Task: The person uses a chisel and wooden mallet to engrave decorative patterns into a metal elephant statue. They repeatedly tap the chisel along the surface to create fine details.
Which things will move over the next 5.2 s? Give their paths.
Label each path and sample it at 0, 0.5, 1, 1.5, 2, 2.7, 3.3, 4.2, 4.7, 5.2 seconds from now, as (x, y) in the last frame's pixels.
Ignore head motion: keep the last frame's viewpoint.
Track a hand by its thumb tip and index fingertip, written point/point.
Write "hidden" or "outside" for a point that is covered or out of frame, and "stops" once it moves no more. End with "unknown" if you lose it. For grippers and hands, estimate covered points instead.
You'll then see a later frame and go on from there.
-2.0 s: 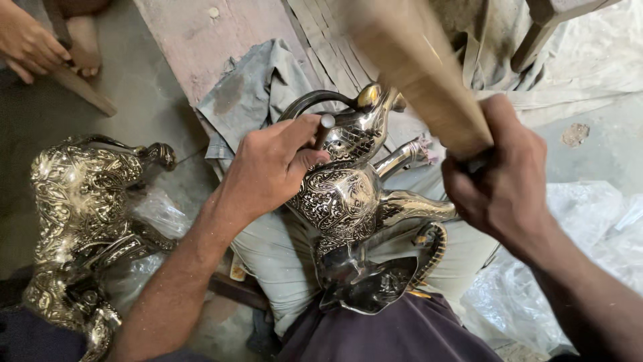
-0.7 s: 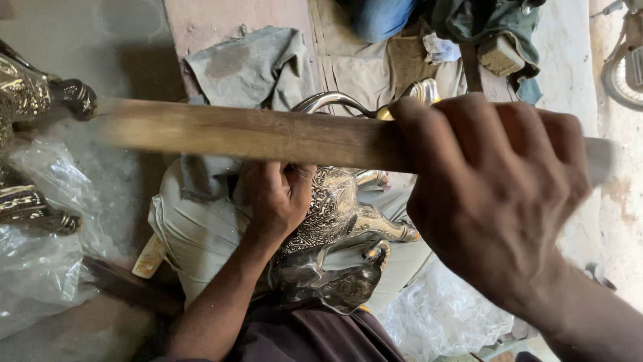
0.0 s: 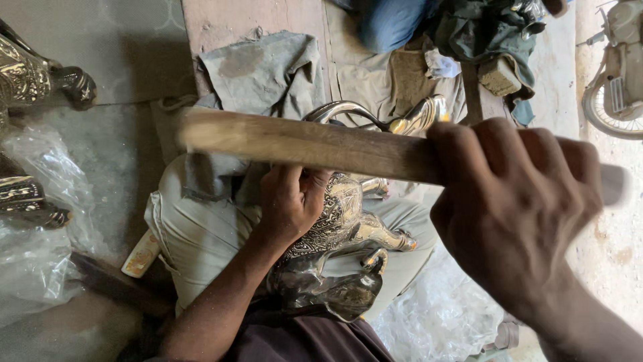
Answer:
wooden mallet stick: (387, 156) (364, 152) (338, 137) (380, 171) (430, 170) (401, 165) (387, 166) (356, 179) (415, 186) (472, 173)
dark steel chisel: hidden hidden hidden (298, 194) (156, 308) hidden hidden hidden hidden hidden
brownish steel chisel: hidden hidden hidden hidden hidden hidden hidden (108, 307) (204, 181) (284, 129)
left hand: (324, 167)/(315, 158) (322, 167)/(315, 161) (325, 168)/(316, 156) (315, 176)/(302, 161) (166, 309)/(154, 304) (178, 312)/(174, 301) (177, 260)/(176, 246) (105, 305)/(99, 296) (222, 193)/(213, 157) (301, 167)/(288, 133)
right hand: (444, 150)/(444, 137) (447, 158)/(444, 144) (464, 166)/(460, 153) (457, 178)/(457, 172) (402, 224)/(405, 209) (363, 227)/(374, 205) (353, 241)/(355, 224) (340, 240)/(344, 210) (379, 240)/(394, 223) (406, 230)/(435, 202)

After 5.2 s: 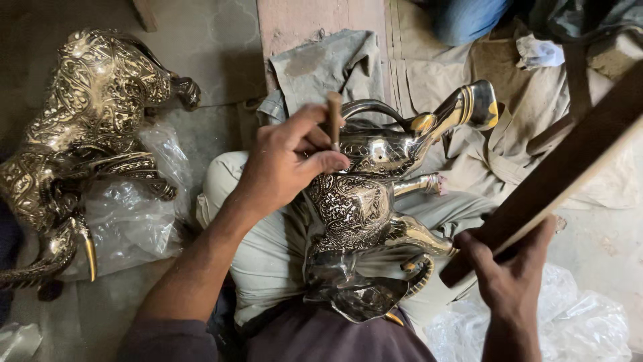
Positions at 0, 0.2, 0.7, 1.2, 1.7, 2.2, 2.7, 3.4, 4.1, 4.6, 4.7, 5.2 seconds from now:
wooden mallet stick: (553, 176) (528, 148) (498, 155) (550, 131) (489, 141) (470, 175) (534, 245) (507, 212) (496, 125) (421, 71) (395, 133) (402, 132)
dark steel chisel: hidden hidden hidden hidden hidden hidden (201, 277) (170, 263) (331, 158) (348, 164) (347, 166) (352, 165)
brownish steel chisel: (335, 126) (352, 142) (358, 151) (357, 154) (360, 157) (351, 158) (188, 291) hidden hidden hidden hidden hidden
left hand: (348, 160)/(338, 129) (359, 168)/(353, 131) (363, 173)/(358, 146) (362, 178)/(364, 139) (363, 182)/(370, 146) (353, 180)/(359, 151) (210, 284)/(198, 276) (187, 269)/(167, 259) (350, 178)/(336, 159) (358, 182)/(348, 162) (360, 183)/(347, 167) (364, 182)/(353, 165)
right hand: (463, 234)/(504, 208) (475, 218)/(519, 187) (523, 184)/(526, 149) (508, 175)/(522, 140) (509, 180)/(521, 149) (508, 197)/(511, 186) (506, 226)/(517, 225) (471, 251)/(485, 243) (475, 220)/(498, 184) (458, 156)/(467, 137) (473, 142)/(471, 131) (495, 141)/(485, 132)

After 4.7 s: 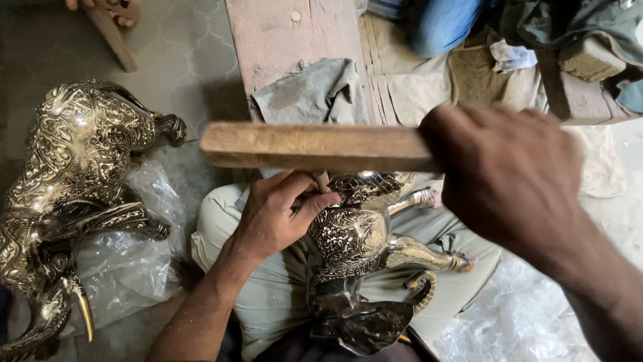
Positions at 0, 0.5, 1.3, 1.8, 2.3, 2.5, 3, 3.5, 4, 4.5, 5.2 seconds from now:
wooden mallet stick: (367, 148) (373, 147) (353, 99) (398, 90) (389, 163) (399, 164) (412, 126) (406, 171) (422, 154) (423, 184) (419, 77)
dark steel chisel: (323, 185) (328, 184) (330, 184) (329, 184) (328, 190) (329, 187) (336, 183) (330, 189) (337, 190) (334, 192) (315, 171)
left hand: (338, 202)/(324, 187) (342, 199)/(329, 183) (340, 205)/(330, 186) (338, 205)/(331, 183) (341, 206)/(333, 192) (335, 206)/(337, 180) (336, 206)/(340, 178) (336, 207)/(336, 188) (342, 209)/(344, 184) (336, 208)/(340, 193) (324, 193)/(320, 173)
right hand: (443, 149)/(438, 139) (463, 147)/(452, 139) (436, 159)/(445, 148) (469, 172)/(465, 153) (455, 176)/(462, 163) (459, 185)/(470, 170) (440, 198)/(462, 174) (462, 210)/(471, 185) (460, 216)/(471, 191) (479, 215)/(487, 198) (431, 161)/(443, 125)

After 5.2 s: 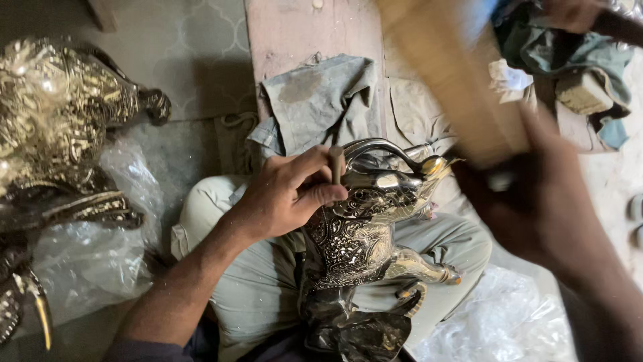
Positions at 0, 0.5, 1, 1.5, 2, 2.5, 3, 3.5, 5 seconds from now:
wooden mallet stick: (462, 90) (411, 69) (463, 78) (445, 84) (403, 84) (372, 140) (392, 158) (399, 164) (387, 154)
dark steel chisel: (337, 171) (339, 172) (341, 181) (343, 183) (341, 181) (342, 184) (341, 186) (340, 189) (341, 184)
left hand: (344, 196)/(340, 174) (349, 199)/(339, 185) (354, 203)/(344, 191) (353, 207)/(343, 194) (352, 206)/(345, 194) (349, 208)/(349, 184) (347, 204)/(347, 191) (344, 207)/(356, 179) (350, 204)/(351, 189)
right hand: (460, 176)/(478, 143) (469, 153)/(464, 151) (478, 141)/(481, 137) (452, 158)/(457, 135) (470, 157)/(457, 155) (463, 172)/(455, 161) (481, 174)/(474, 170) (479, 194)/(480, 177) (461, 160)/(464, 158)

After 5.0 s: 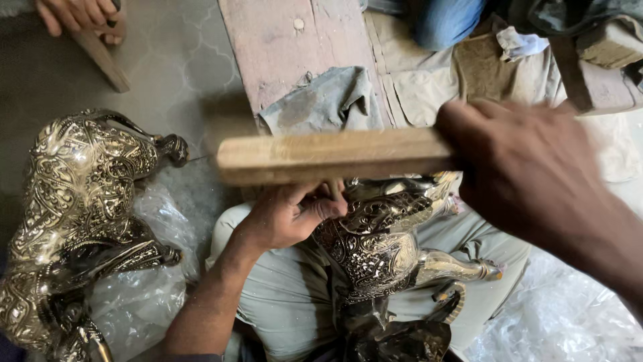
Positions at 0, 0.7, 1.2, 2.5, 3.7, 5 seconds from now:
wooden mallet stick: (377, 153) (366, 134) (443, 94) (372, 78) (377, 72) (423, 152)
dark steel chisel: (335, 191) (330, 186) (349, 176) (339, 178) (326, 176) (337, 180)
left hand: (346, 210)/(345, 195) (344, 209)/(334, 198) (358, 199)/(351, 168) (348, 198)/(340, 175) (337, 193)/(324, 184) (348, 204)/(343, 180)
right hand: (455, 146)/(457, 143) (488, 170)/(485, 170) (498, 177)/(512, 152) (467, 174)/(461, 166) (456, 129)/(464, 110) (467, 193)/(473, 156)

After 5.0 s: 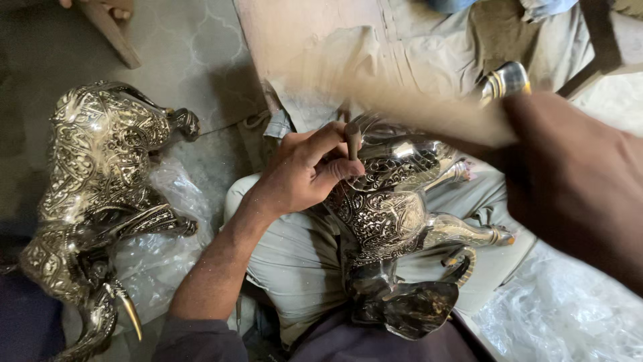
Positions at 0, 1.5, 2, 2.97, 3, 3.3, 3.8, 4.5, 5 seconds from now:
wooden mallet stick: (442, 116) (402, 109) (466, 127) (491, 194) (507, 188) (603, 215) (534, 227) (508, 202) (515, 194)
dark steel chisel: (353, 148) (360, 153) (354, 135) (409, 163) (411, 165) (412, 166) (413, 168) (400, 146) (399, 159)
left hand: (364, 172)/(359, 148) (365, 169)/(367, 146) (369, 153)/(363, 138) (391, 167)/(411, 156) (390, 166)/(411, 156) (386, 163)/(411, 156) (388, 170)/(411, 161) (400, 150)/(425, 139) (375, 158)/(403, 148)
right hand: (489, 157)/(496, 116) (507, 174)/(509, 166) (500, 200)/(528, 181) (508, 211)/(533, 201) (507, 211)/(534, 201) (505, 220)/(527, 224) (504, 231)/(520, 222) (501, 244)/(524, 229) (502, 251)/(542, 212)

